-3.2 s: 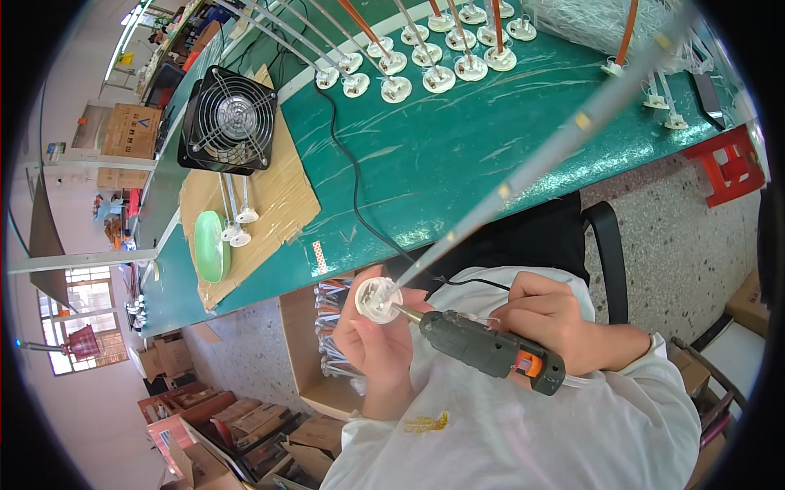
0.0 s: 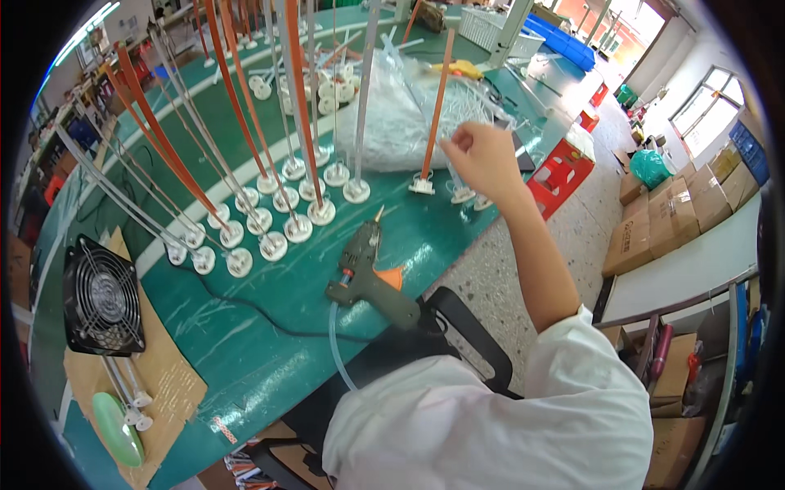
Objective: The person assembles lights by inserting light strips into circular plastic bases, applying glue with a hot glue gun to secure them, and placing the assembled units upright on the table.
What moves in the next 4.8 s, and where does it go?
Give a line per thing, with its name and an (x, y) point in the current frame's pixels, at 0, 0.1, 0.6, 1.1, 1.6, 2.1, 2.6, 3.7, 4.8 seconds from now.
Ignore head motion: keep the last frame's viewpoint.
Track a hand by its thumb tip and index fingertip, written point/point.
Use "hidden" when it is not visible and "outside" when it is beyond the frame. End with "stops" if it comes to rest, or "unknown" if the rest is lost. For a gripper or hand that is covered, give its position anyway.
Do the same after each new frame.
LED strip with round white base: (437, 110) (437, 110) (444, 117) (451, 129) (467, 288) (461, 288) (439, 349) (477, 292) (475, 294)
left hand: outside (336, 483)/(341, 478) (467, 431)/(472, 424) (461, 431)/(465, 410) (390, 389)/(365, 385) (390, 401)/(356, 383) (402, 422)/(368, 381) (397, 439)/(376, 398) (402, 444)/(368, 399)
right hand: (444, 142)/(457, 146) (444, 151)/(457, 156) (421, 167)/(436, 172) (455, 168)/(453, 173) (425, 361)/(432, 357) (403, 372)/(413, 368) (404, 399)/(399, 393) (405, 393)/(399, 396) (402, 407)/(399, 406)

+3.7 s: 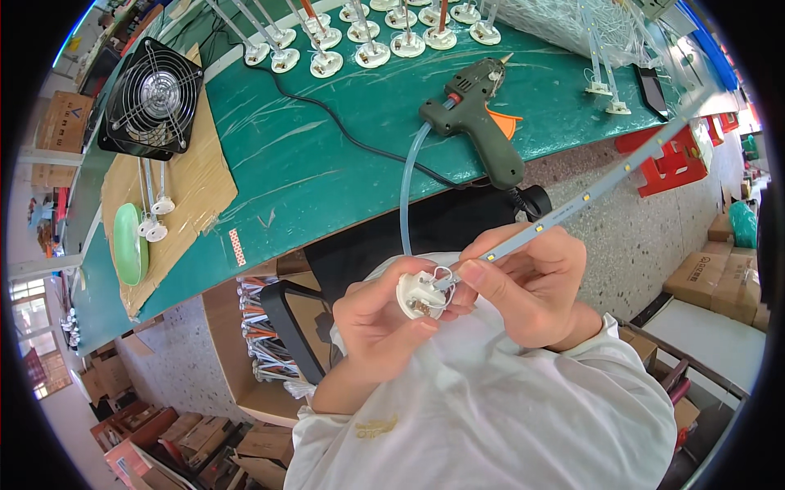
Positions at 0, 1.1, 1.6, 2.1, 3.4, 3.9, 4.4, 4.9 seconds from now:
dark green hot glue gun: (475, 114) (475, 114) (475, 114) (475, 114) (520, 375) (464, 377) (451, 364) (448, 359)
LED strip with round white base: (577, 203) (578, 207) (576, 221) (558, 178) (348, 125) (458, 135) (464, 138) (458, 136)
left hand: (434, 321)/(431, 256) (435, 332)/(420, 258) (440, 327)/(420, 256) (399, 304)/(397, 239) (301, 286)/(296, 231) (337, 334)/(301, 267) (347, 336)/(300, 266) (348, 328)/(302, 262)
right hand: (473, 261)/(466, 262) (460, 280)/(457, 277) (447, 282)/(445, 277) (475, 272)/(475, 239) (504, 383)/(496, 348) (465, 387)/(460, 353) (459, 378)/(445, 346) (459, 378)/(442, 340)

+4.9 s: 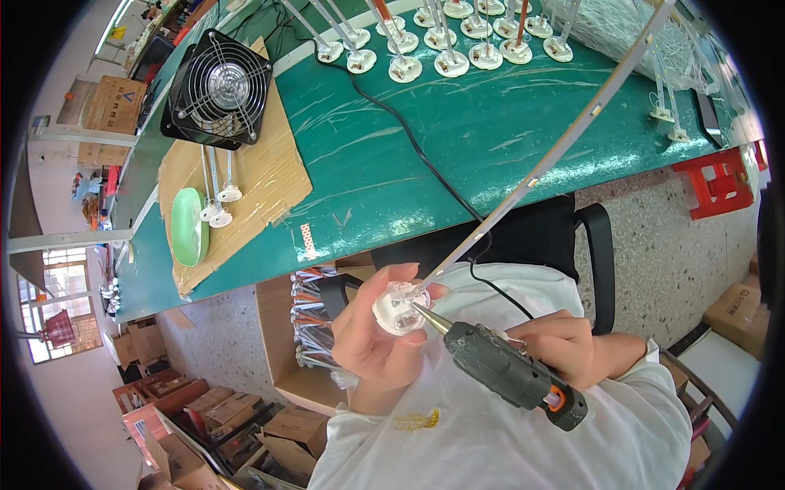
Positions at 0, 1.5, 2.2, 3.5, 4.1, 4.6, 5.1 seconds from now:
dark green hot glue gun: (505, 369) (492, 365) (490, 363) (489, 360) (492, 367) (497, 365) (499, 358)
LED strip with round white base: (546, 165) (562, 198) (543, 166) (474, 170) (536, 198) (538, 200) (544, 239)
left hand: (420, 332)/(381, 265) (426, 323)/(379, 257) (428, 312)/(380, 261) (410, 325)/(361, 278) (424, 320)/(361, 274) (406, 284)/(361, 286) (410, 300)/(389, 320)
right hand: (511, 388)/(501, 350) (512, 353)/(522, 338) (507, 353)/(516, 337) (506, 353)/(515, 337) (508, 361)/(513, 343) (513, 373)/(511, 346) (514, 371)/(514, 345)

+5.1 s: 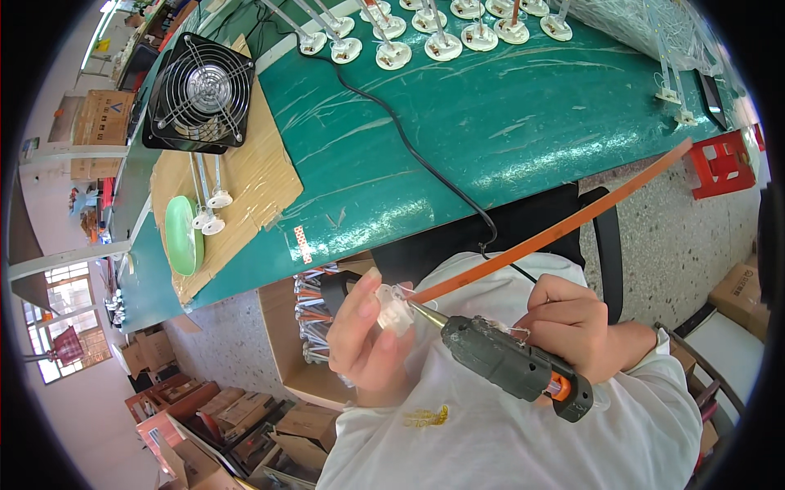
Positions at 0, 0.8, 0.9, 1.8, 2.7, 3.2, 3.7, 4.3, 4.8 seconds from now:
dark green hot glue gun: (508, 360) (508, 366) (508, 366) (503, 364) (501, 363) (505, 359) (505, 366) (525, 334) (557, 154)
LED strip with round white base: (552, 233) (547, 216) (547, 215) (544, 215) (538, 183) (534, 188) (528, 190) (434, 119) (520, 128)
left hand: (413, 302)/(390, 328) (403, 297)/(397, 331) (403, 298)/(395, 331) (403, 297)/(390, 330) (398, 286)/(372, 313) (397, 286)/(386, 314) (403, 287)/(394, 320) (398, 269)/(332, 269) (412, 293)/(366, 256)
right hand: (524, 371)/(523, 344) (526, 376)/(526, 348) (525, 375)/(526, 347) (524, 373)/(525, 347) (512, 386)/(524, 341) (525, 371)/(525, 345) (526, 376)/(524, 349) (531, 358)/(538, 327) (563, 198)/(582, 150)

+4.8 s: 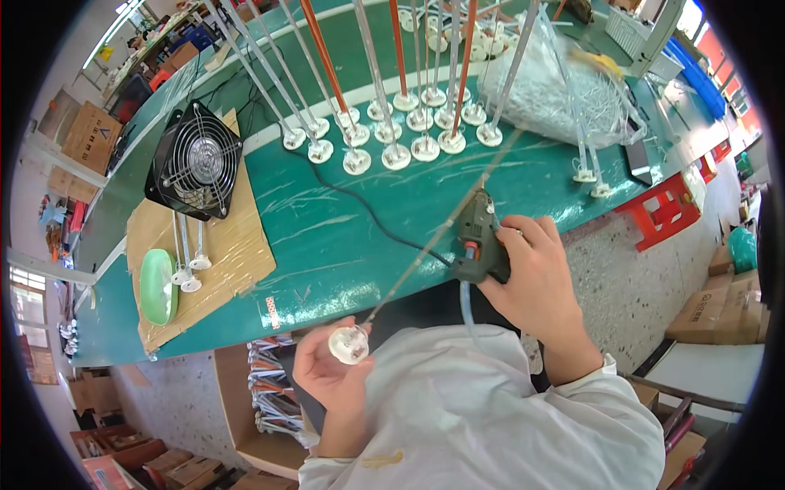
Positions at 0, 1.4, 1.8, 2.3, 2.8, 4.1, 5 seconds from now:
dark green hot glue gun: (480, 243) (459, 230) stops
LED strip with round white base: (442, 230) (589, 93) (540, 88) stops
LED strip with round white base: (573, 108) (573, 108) (573, 108) (573, 108) (566, 99) (578, 231) (541, 203)
left hand: (364, 355)/(327, 324) (311, 293)/(308, 304) (319, 290)/(314, 300) (322, 284)/(315, 293) (342, 291)/(334, 302) (454, 354)/(445, 307) (411, 363)/(393, 313)
right hand: (487, 276)/(501, 236) (522, 132)/(529, 131) (526, 140)/(549, 129) (575, 153)/(590, 153) (570, 147)/(581, 149) (486, 307)/(494, 314) (491, 306)/(498, 286)

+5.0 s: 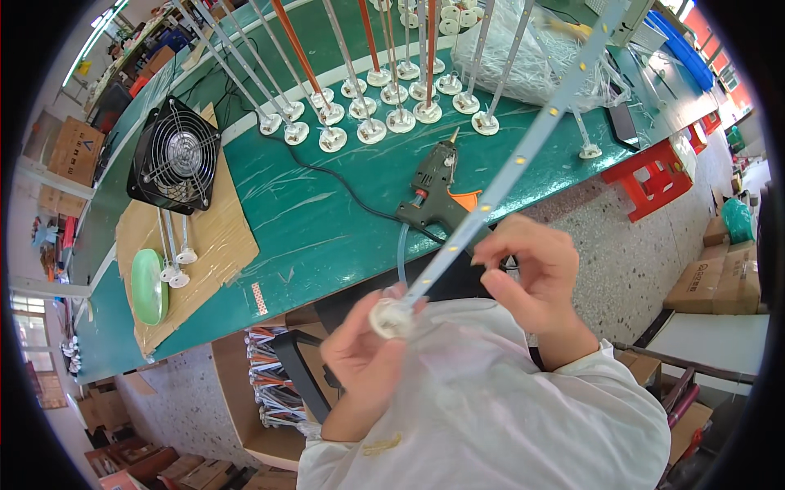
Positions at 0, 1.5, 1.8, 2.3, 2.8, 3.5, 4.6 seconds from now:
dark green hot glue gun: (438, 194) (410, 353) (406, 352) (425, 361) stops
LED strip with round white base: (520, 160) (389, 193) (387, 194) (384, 188) (404, 204) (418, 202) (405, 193)
left hand: (399, 338)/(377, 287) (343, 333)/(299, 298) (347, 330)/(298, 301) (342, 340)/(289, 318) (355, 340)/(303, 320) (356, 342)/(304, 323) (346, 341)/(301, 314)
right hand: (476, 272)/(482, 250) (430, 377)/(419, 344) (425, 374)/(414, 342) (435, 369)/(427, 340) (441, 371)/(430, 345) (442, 371)/(435, 347) (442, 373)/(438, 348)

